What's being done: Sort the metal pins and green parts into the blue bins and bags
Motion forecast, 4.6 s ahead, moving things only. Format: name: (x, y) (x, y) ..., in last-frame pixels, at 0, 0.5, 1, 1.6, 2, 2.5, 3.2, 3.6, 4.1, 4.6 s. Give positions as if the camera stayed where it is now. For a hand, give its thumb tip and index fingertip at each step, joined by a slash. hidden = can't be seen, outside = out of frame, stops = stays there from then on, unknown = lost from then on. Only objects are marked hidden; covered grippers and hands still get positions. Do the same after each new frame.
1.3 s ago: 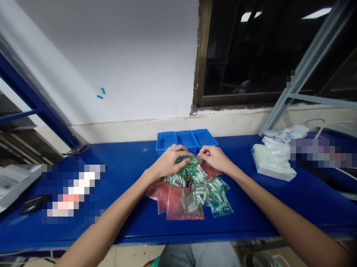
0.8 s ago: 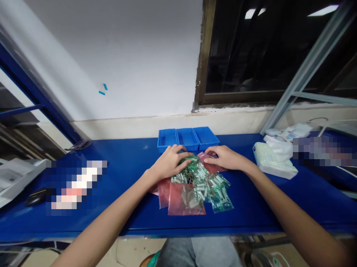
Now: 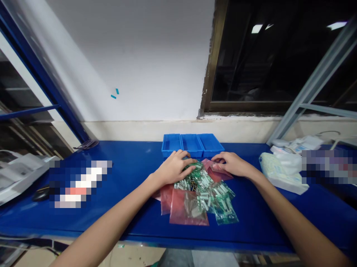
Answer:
pink bag of metal pins: (214, 167) (214, 167) (217, 162) (206, 161) (202, 150) (201, 150) (200, 151) (202, 158) (185, 139) (174, 145)
left hand: (196, 168)/(199, 162) (195, 168)/(199, 162) (196, 168)/(200, 163) (194, 163)/(200, 160) (194, 155)/(191, 148) (186, 150)/(186, 138) (194, 154)/(194, 155) (193, 155)/(197, 147) (179, 145)/(177, 136) (167, 145)/(170, 141)
right hand: (215, 163)/(211, 163) (217, 168)/(216, 162) (220, 160)/(219, 150) (205, 158)/(202, 157) (202, 161)/(197, 153) (205, 154)/(206, 160) (208, 154)/(209, 146) (206, 157)/(204, 148) (187, 141)/(189, 138) (183, 142)/(182, 140)

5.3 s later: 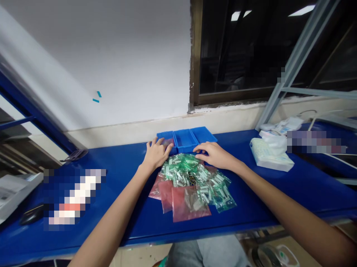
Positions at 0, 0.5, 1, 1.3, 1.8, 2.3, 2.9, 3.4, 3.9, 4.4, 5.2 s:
small green bag of parts: (189, 159) (189, 159) (192, 154) (189, 151) (191, 147) (195, 141) (201, 137) stops
left hand: (172, 145)/(169, 148) (177, 149)/(178, 149) (187, 156)/(189, 153) (185, 152)/(185, 150) (185, 155)/(190, 147) (187, 153)/(187, 140) (182, 153)/(187, 148) (169, 147)/(176, 146) (176, 148)/(180, 147) stops
right hand: (197, 154)/(193, 153) (192, 160)/(191, 153) (195, 147)/(194, 147) (190, 155)/(188, 151) (192, 149)/(197, 152) (200, 141)/(201, 137) (210, 140)/(207, 138) (207, 144)/(204, 142) (212, 144)/(205, 141) (210, 145)/(203, 141) (208, 146)/(205, 143)

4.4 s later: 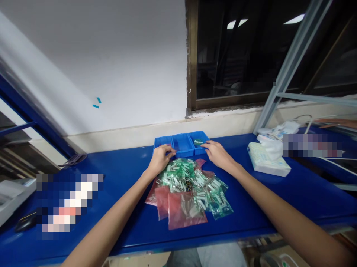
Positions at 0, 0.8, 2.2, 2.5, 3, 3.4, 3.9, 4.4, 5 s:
small green bag of parts: hidden hidden (182, 158) (187, 154) (189, 151) (184, 151) (186, 159) (186, 156) (198, 139)
left hand: (175, 153)/(177, 153) (174, 152)/(176, 151) (180, 152)/(181, 151) (182, 154)/(186, 148) (183, 161)/(189, 153) (179, 156)/(183, 146) (192, 168)/(189, 152) (180, 157)/(182, 157) (180, 155)/(183, 150)
right hand: (207, 149)/(201, 146) (205, 151)/(202, 147) (189, 160)/(185, 152) (192, 155)/(187, 155) (186, 156)/(183, 154) (190, 152)/(189, 151) (193, 149)/(189, 147) (190, 151)/(188, 150) (203, 140)/(205, 137)

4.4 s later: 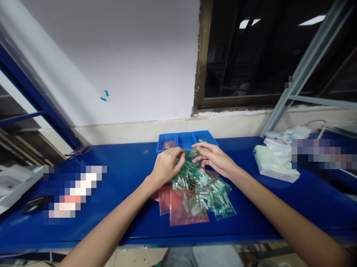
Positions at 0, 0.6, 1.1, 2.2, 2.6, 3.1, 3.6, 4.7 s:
pink bag of metal pins: hidden hidden hidden (163, 162) (164, 161) (169, 154) (183, 151) (185, 145)
small green bag of parts: (191, 154) (204, 138) (204, 142) stops
left hand: (184, 155)/(186, 155) (184, 153)/(187, 148) (180, 154)/(184, 151) (163, 163)/(166, 162) (159, 162)/(165, 164) (167, 147)/(168, 147) (175, 141)/(176, 141) (186, 150)/(175, 132)
right hand: (195, 149)/(192, 148) (208, 139)/(210, 136) (212, 139)/(209, 137) (184, 175)/(175, 167) (183, 181)/(174, 170) (184, 181)/(175, 171) (188, 155)/(187, 148) (195, 151)/(188, 150)

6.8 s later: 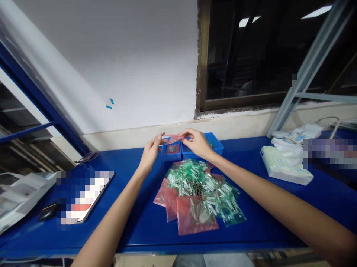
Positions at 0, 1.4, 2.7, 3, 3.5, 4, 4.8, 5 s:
pink bag of metal pins: (174, 139) (173, 148) stops
small green bag of parts: hidden (191, 168) (197, 161) (196, 162) (198, 161) (195, 157) (210, 142) (209, 145)
left hand: (161, 136)/(165, 133) (195, 175)/(195, 163) (195, 161)/(195, 163) (195, 160)/(194, 163) (192, 164)/(197, 159) (192, 160)/(190, 154) (192, 164)/(197, 159) (188, 162)/(191, 155)
right hand: (182, 139)/(180, 138) (198, 170)/(198, 170) (198, 161)/(198, 159) (199, 162)/(199, 158) (202, 157)/(199, 150) (199, 160)/(204, 165) (214, 136)/(214, 134) (221, 135)/(220, 136)

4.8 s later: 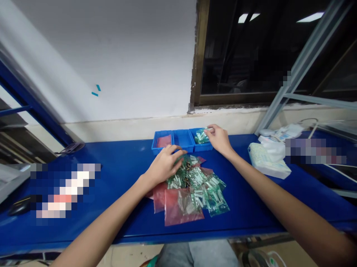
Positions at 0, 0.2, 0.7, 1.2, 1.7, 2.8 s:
small green bag of parts: hidden hidden (184, 161) (184, 161) (187, 161) (186, 152)
left hand: (182, 158)/(188, 153) (179, 156)/(183, 150) (180, 159)/(180, 156) (180, 160)/(183, 154) (179, 157)/(185, 152) (185, 156)/(188, 145)
right hand: (206, 131)/(206, 130) (212, 130)/(211, 131) (191, 160)/(189, 160) (198, 156)/(193, 157) (199, 160)/(193, 156) (187, 154)/(188, 155)

